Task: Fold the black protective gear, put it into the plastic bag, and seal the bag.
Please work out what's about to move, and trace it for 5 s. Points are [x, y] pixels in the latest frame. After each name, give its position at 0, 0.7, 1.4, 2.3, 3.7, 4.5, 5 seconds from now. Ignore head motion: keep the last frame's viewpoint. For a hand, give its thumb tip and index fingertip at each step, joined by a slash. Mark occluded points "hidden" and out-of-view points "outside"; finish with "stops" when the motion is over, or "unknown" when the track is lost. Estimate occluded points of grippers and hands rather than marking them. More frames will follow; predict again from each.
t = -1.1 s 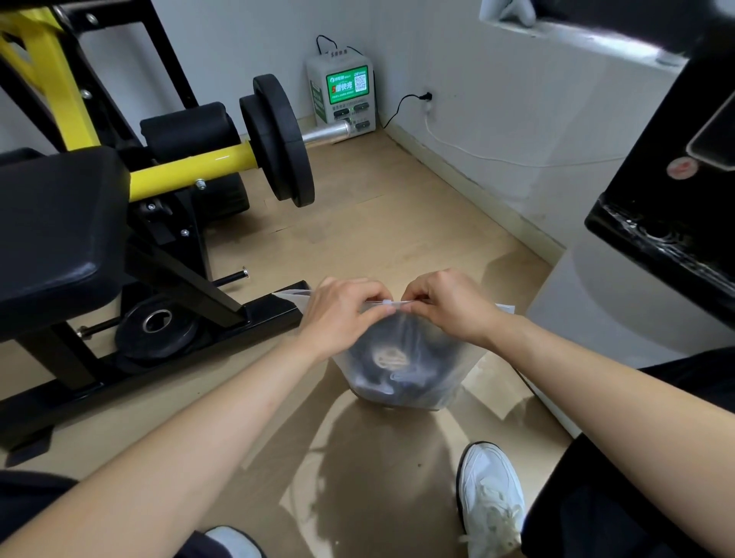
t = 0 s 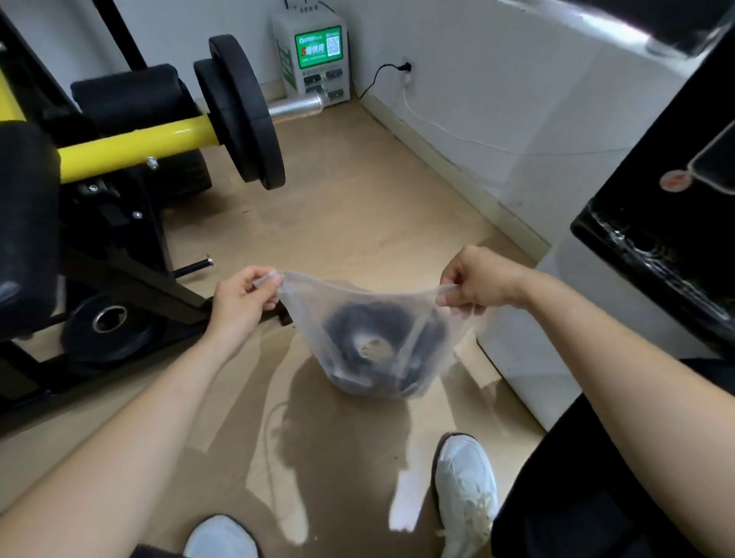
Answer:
translucent plastic bag containing black gear: [376, 341] [373, 255] hidden outside outside [224, 21] [221, 22]
left hand: [274, 279]/[280, 282] [266, 234]/[269, 232] outside outside outside [181, 18]/[182, 26] [176, 16]/[177, 22]
right hand: [441, 302]/[454, 307] [456, 225]/[465, 239] outside outside outside [241, 6]/[237, 7] [249, 15]/[242, 13]

